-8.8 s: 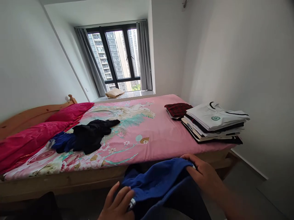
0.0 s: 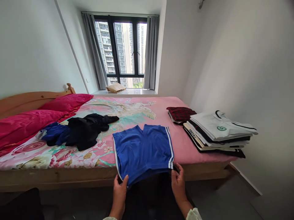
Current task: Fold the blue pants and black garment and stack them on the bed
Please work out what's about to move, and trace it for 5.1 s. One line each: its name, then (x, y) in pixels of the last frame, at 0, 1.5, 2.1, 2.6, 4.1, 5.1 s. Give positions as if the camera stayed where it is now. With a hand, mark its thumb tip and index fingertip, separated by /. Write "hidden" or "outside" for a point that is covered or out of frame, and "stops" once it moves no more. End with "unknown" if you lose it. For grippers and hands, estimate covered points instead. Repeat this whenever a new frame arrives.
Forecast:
blue shorts with white stripes: (143, 152) (144, 154) (150, 173) (152, 189) (149, 197) (152, 198)
left hand: (127, 174)/(121, 171) (127, 189)/(127, 177) (104, 175)/(109, 157) (101, 148)/(103, 154) (147, 208)/(147, 199) (184, 218)/(178, 205)
right hand: (172, 171)/(175, 165) (176, 168)/(172, 162) (212, 165)/(207, 164) (193, 146)/(195, 153) (158, 214)/(153, 203) (159, 188)/(156, 185)

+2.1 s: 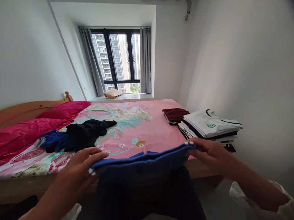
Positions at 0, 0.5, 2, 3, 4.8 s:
blue shorts with white stripes: (142, 166) (144, 181) (143, 190) (146, 191) (161, 178)
left hand: (100, 168)/(105, 153) (97, 146)/(99, 152) (140, 197)/(140, 191) (175, 206)/(170, 195) (128, 174)/(132, 179)
right hand: (190, 153)/(188, 153) (176, 139)/(178, 144) (148, 200)/(146, 193) (150, 179)/(149, 178) (168, 169)/(158, 143)

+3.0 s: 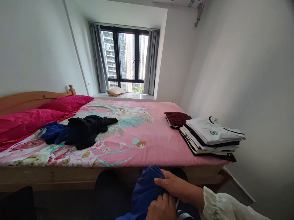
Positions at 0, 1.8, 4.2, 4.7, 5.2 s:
blue shorts with white stripes: (148, 193) (164, 180) (160, 182) (168, 178) (177, 174)
left hand: (177, 210)/(172, 198) (131, 173)/(134, 178) (163, 180)/(156, 167) unknown
right hand: (154, 180)/(152, 179) (177, 172)/(167, 144) (167, 195)/(153, 161) unknown

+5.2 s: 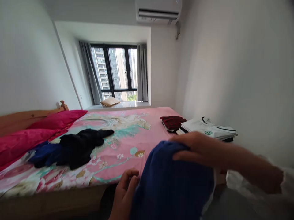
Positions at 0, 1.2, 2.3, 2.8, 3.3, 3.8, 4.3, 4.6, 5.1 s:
blue shorts with white stripes: (174, 183) (181, 185) (189, 183) (190, 181) (192, 177) (140, 129) (145, 155) stops
left hand: (136, 179)/(138, 176) (136, 192)/(140, 190) (140, 194)/(140, 180) (137, 174)/(137, 176) (140, 169)/(139, 167) (127, 143)/(127, 141) (126, 172)/(128, 169) (139, 159)/(139, 154) (137, 155)/(135, 153)
right hand: (174, 159)/(172, 156) (195, 156)/(188, 145) (211, 153)/(200, 139) (208, 146)/(201, 137) (209, 139)/(203, 132) (174, 134)/(169, 129) (172, 149)/(174, 154) (168, 149)/(171, 154) (168, 148)/(167, 151)

